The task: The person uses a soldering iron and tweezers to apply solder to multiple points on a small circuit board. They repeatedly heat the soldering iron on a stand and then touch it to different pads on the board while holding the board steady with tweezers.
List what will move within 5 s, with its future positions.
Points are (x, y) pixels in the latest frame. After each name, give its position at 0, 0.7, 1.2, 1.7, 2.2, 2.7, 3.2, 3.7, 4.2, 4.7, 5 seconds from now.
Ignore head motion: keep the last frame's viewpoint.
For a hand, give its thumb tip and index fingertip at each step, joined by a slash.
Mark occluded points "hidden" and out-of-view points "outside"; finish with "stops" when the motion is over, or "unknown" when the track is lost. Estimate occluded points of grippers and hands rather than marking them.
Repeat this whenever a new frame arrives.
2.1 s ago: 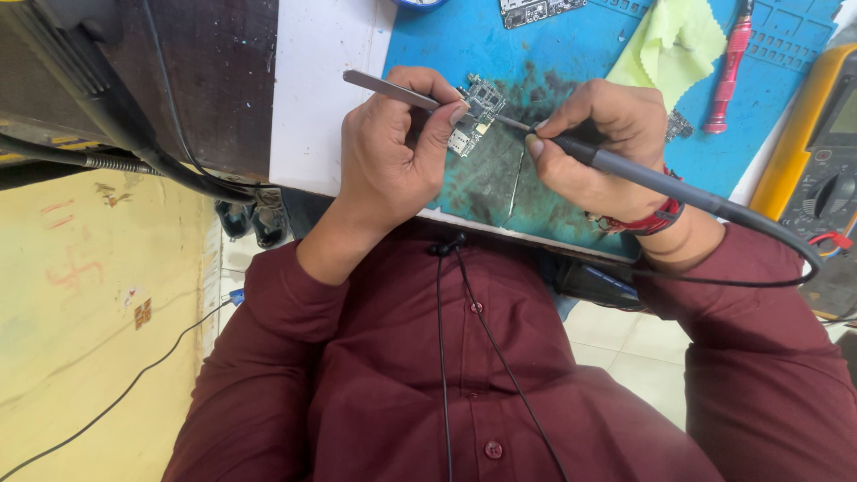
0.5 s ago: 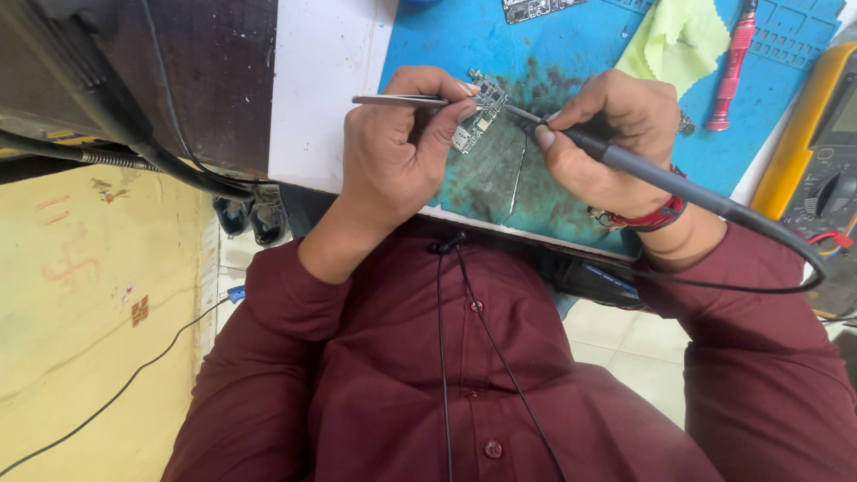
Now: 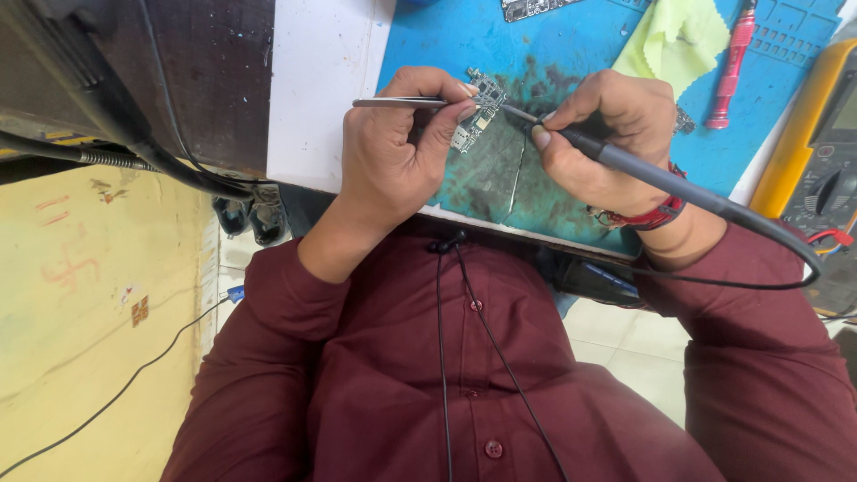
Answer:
metal tweezers: (415, 103) (415, 105) (414, 105) (414, 104) (424, 110) (424, 110) (342, 87) (332, 92) (404, 112) (406, 118) (403, 119)
grey soldering iron: (609, 155) (611, 154) (613, 153) (614, 152) (612, 154) (613, 154) (570, 129) (533, 139) (591, 218) (568, 218) (565, 219)
small circuit board with yellow parts: (477, 111) (478, 112) (479, 112) (479, 111) (480, 110) (481, 109) (472, 110) (470, 99) (478, 91) stops
left hand: (467, 101)/(457, 91) (469, 102)/(458, 92) (471, 102)/(460, 91) (471, 102)/(457, 92) (477, 111)/(463, 98) (478, 111)/(465, 98) (389, 82)/(374, 69) (376, 86)/(362, 73) (454, 115)/(446, 106) stops
right hand: (543, 129)/(559, 125) (546, 126)/(563, 125) (547, 124)/(565, 123) (549, 124)/(567, 124) (548, 127)/(566, 127) (550, 125)/(566, 125) (539, 113)/(526, 78) (496, 130)/(505, 79) (550, 177)/(561, 171) (524, 176)/(541, 174) (523, 176)/(539, 175)

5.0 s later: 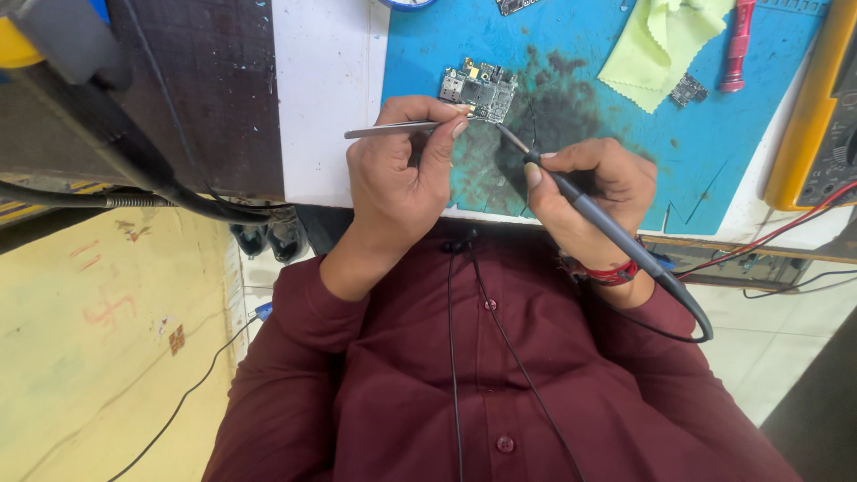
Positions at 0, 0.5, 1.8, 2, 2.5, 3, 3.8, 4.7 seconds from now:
metal tweezers: (410, 127) (409, 129) (389, 117) (396, 110) (396, 121) (412, 128) stops
grey soldering iron: (584, 205) (583, 205) (571, 191) (539, 177) (578, 167) (580, 208) stops
left hand: (457, 118)/(449, 111) (457, 119)/(449, 112) (441, 107)/(424, 95) (442, 105)/(426, 91) (447, 114)/(430, 101) (454, 122)/(447, 117) stops
right hand: (536, 167)/(552, 164) (533, 168)/(549, 163) (526, 159)/(535, 134) (510, 147)/(514, 112) (537, 145)/(571, 106) (527, 160)/(543, 161) stops

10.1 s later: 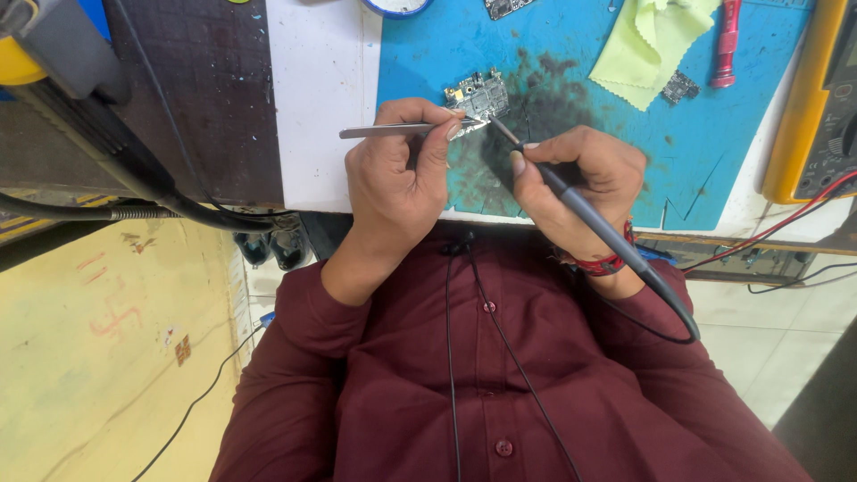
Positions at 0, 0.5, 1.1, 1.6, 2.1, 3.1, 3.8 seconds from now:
right hand: (522, 156)/(536, 153) (522, 157)/(536, 154) (523, 159)/(538, 158) (523, 159)/(537, 157) (524, 157)/(538, 156) (524, 154)/(536, 152) (527, 143)/(531, 126)

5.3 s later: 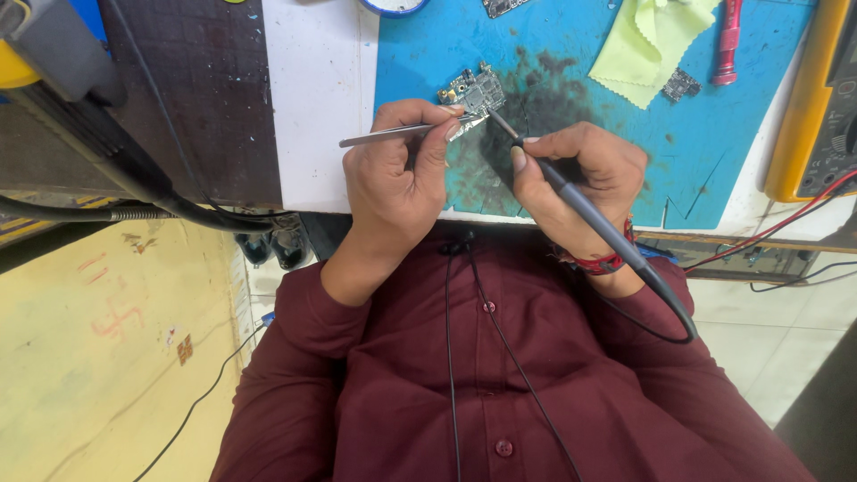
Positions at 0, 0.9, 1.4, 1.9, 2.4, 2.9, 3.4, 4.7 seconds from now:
metal tweezers: (403, 131) (383, 128) (387, 129) (388, 129) (388, 129) (388, 128) (389, 129) (381, 129)
grey soldering iron: (572, 197) (563, 207) (558, 207) (558, 207) (559, 209) (562, 207) (560, 208) (584, 203)
left hand: (450, 121)/(441, 115) (432, 119)/(416, 109) stops
right hand: (522, 151)/(534, 146) (511, 166)/(527, 161) (502, 168)/(521, 161) (501, 169)/(519, 161) (502, 170)/(519, 164) (505, 170)/(522, 165) (503, 172)/(520, 165) (534, 163)/(539, 141)

